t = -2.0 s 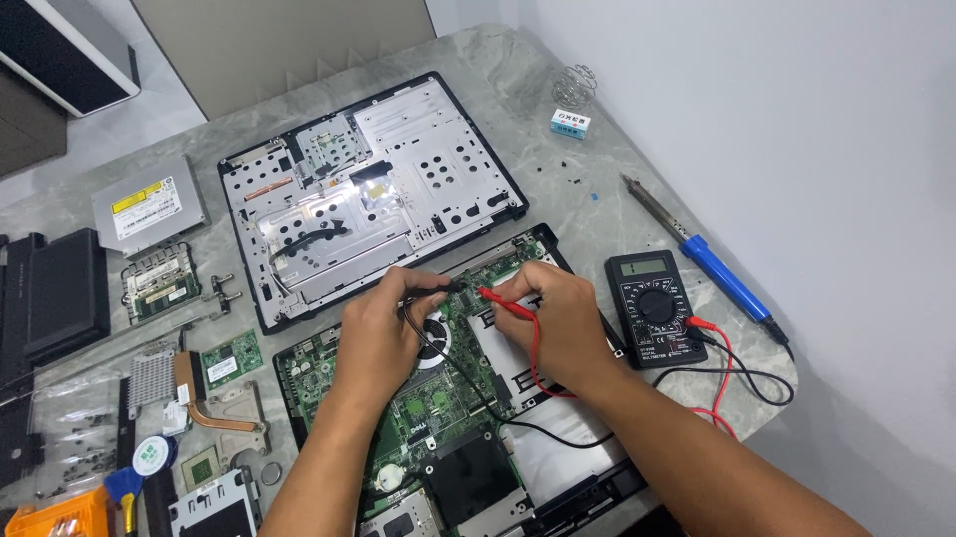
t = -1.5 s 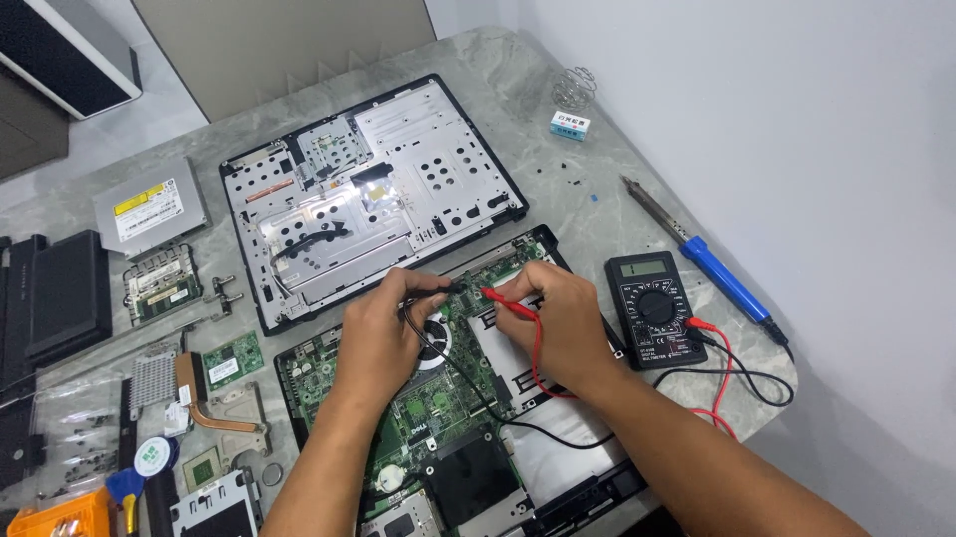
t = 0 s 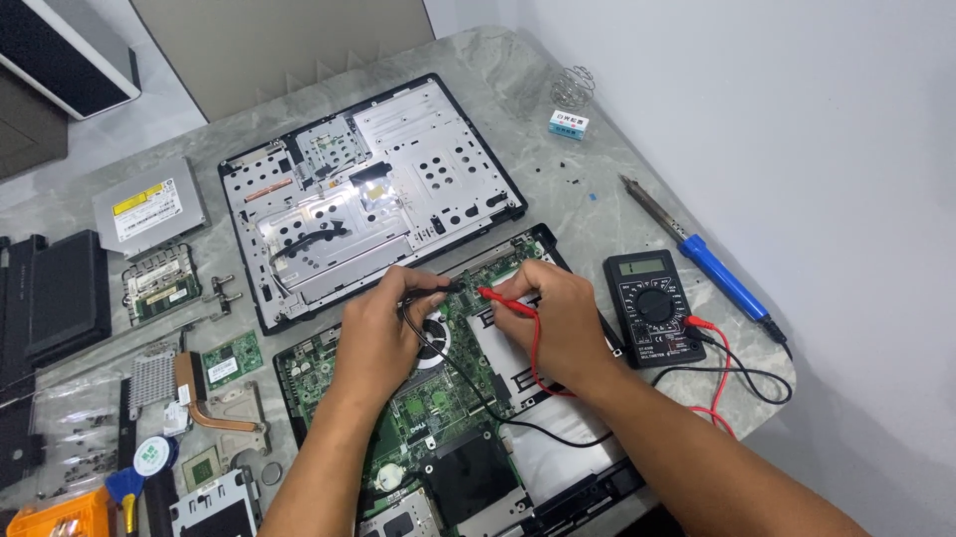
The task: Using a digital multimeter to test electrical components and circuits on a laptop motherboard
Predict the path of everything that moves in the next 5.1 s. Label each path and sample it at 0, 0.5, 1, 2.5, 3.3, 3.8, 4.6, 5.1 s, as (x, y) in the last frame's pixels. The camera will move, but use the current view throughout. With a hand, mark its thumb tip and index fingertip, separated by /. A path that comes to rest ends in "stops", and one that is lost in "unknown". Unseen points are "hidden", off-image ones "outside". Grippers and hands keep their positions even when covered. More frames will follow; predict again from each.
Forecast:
red multimeter probe: (508, 303) (507, 301) (514, 320) (360, 421) stops
black multimeter probe: (433, 289) (431, 289) (357, 351) (270, 430) (273, 435) (274, 443) stops
left hand: (444, 296)/(437, 287) (440, 296)/(434, 287) (371, 361)/(363, 343) (275, 438)/(271, 420) (282, 442)/(276, 422) (280, 449)/(276, 432) stops
right hand: (492, 302)/(504, 301) (493, 301)/(507, 303) (497, 329)/(510, 322) (357, 434)/(362, 416) (341, 438)/(354, 417) (341, 437)/(347, 423) (349, 439)/(353, 424) (353, 437)/(352, 427)

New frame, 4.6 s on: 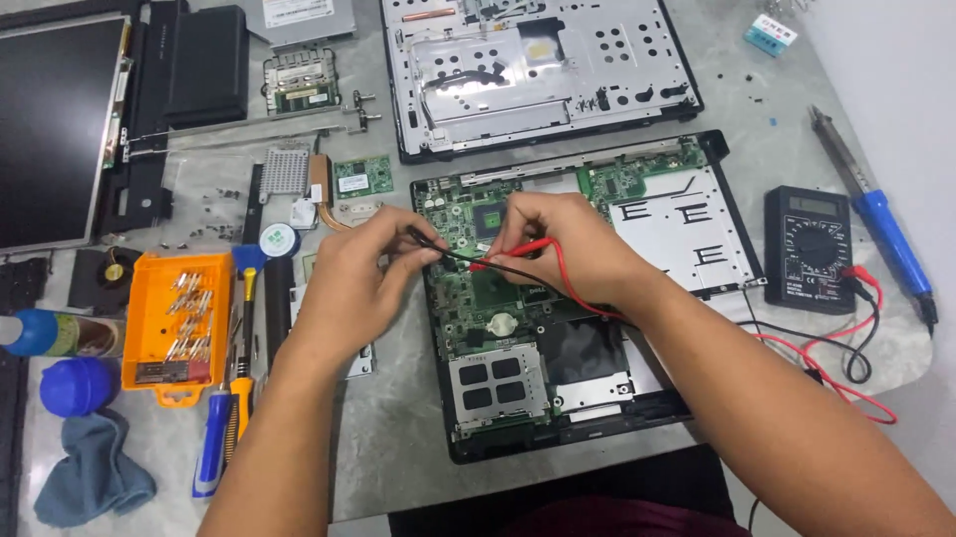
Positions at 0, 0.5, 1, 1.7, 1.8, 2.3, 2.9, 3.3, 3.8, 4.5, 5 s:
black multimeter probe: (432, 246) (431, 246) (434, 248) (428, 254) (427, 253) (429, 254) (412, 239) stops
left hand: (433, 253)/(438, 236) (432, 254)/(438, 237) (433, 252)/(438, 233) (423, 260)/(428, 243) (423, 261)/(428, 244) (423, 263)/(433, 245) (417, 241)/(418, 224) (420, 240)/(422, 225) (415, 240)/(423, 225) stops
right hand: (494, 269)/(505, 254) (499, 267)/(506, 255) (494, 257)/(506, 242) (493, 265)/(516, 257) (496, 266)/(516, 257) (499, 266)/(516, 256) (490, 248)/(502, 234) (483, 249)/(494, 237) (487, 256)/(496, 244) (483, 261)/(495, 248) (476, 263)/(492, 251)

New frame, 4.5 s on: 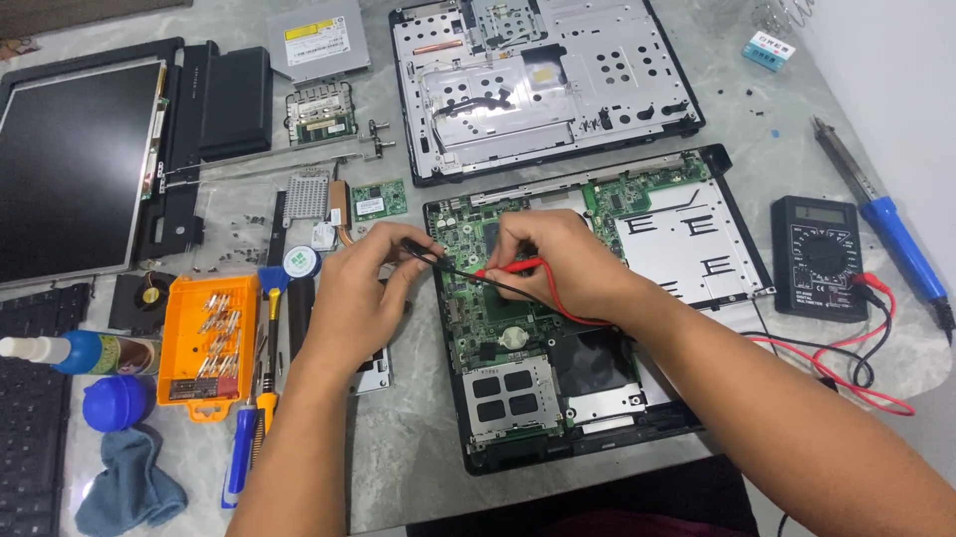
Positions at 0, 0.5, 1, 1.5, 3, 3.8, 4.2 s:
red multimeter probe: (511, 268) (508, 268) (499, 275) (505, 287) (625, 283) stops
black multimeter probe: (427, 257) (426, 255) (425, 257) (425, 255) (534, 285) stops
left hand: (423, 257)/(429, 241) (423, 259)/(434, 243) (411, 267)/(425, 250) (418, 262)/(423, 247) (534, 291)/(536, 280) stops
right hand: (493, 276)/(504, 264) (486, 278)/(502, 266) (489, 281)/(511, 280) (478, 295)/(515, 289) (608, 296)/(619, 284) (605, 289)/(637, 291) (603, 290)/(631, 293)

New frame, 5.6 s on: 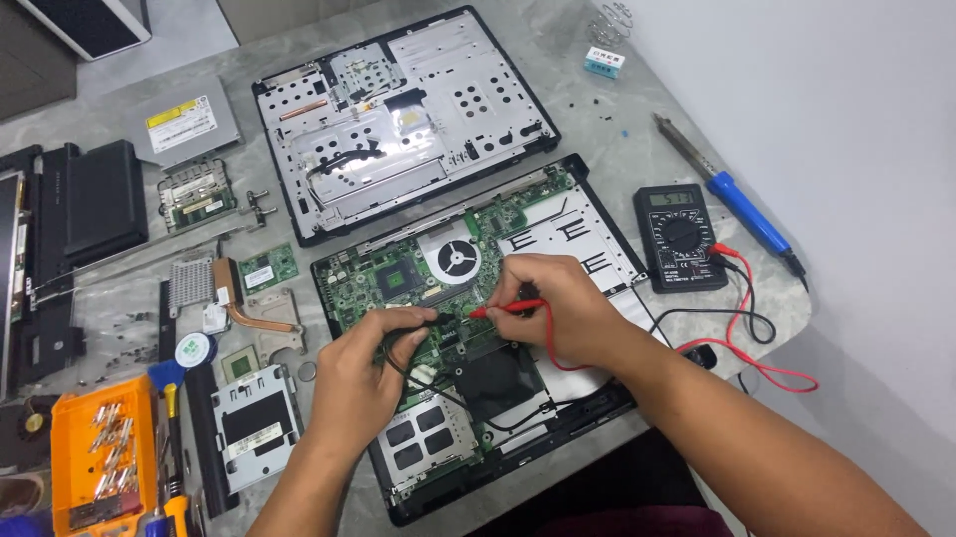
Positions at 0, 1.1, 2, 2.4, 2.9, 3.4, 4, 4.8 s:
black multimeter probe: (420, 324) (422, 324) (422, 324) (423, 324) (423, 324) (422, 326) (425, 327) (395, 334)
left hand: (422, 336)/(422, 322) (421, 336)/(422, 325) (420, 336)/(423, 324) (420, 336)/(421, 325) (421, 336)/(422, 325) (422, 336)/(422, 326) (415, 338)/(414, 324) (385, 346)/(391, 328)

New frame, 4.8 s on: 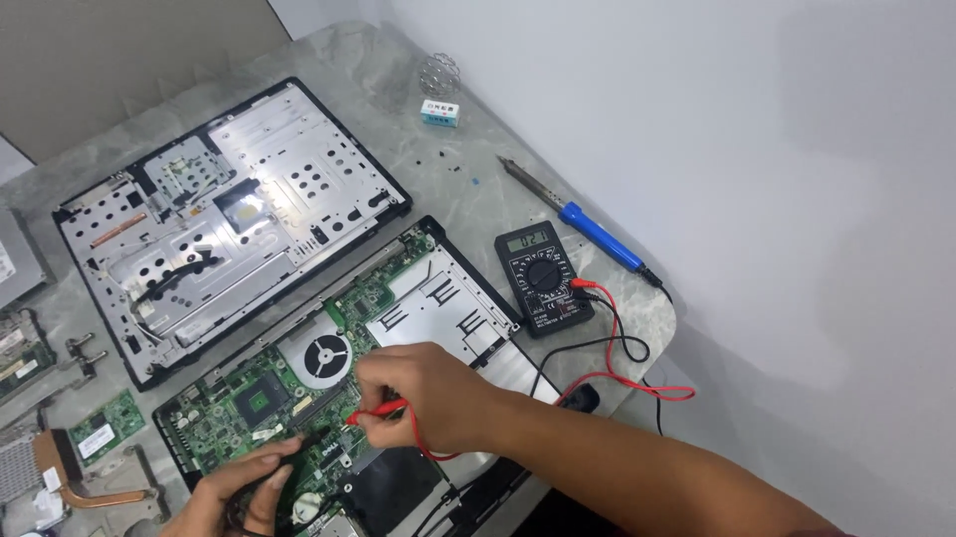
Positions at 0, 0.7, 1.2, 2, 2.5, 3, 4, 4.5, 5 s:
left hand: (269, 474)/(273, 449) (281, 465)/(281, 461) stops

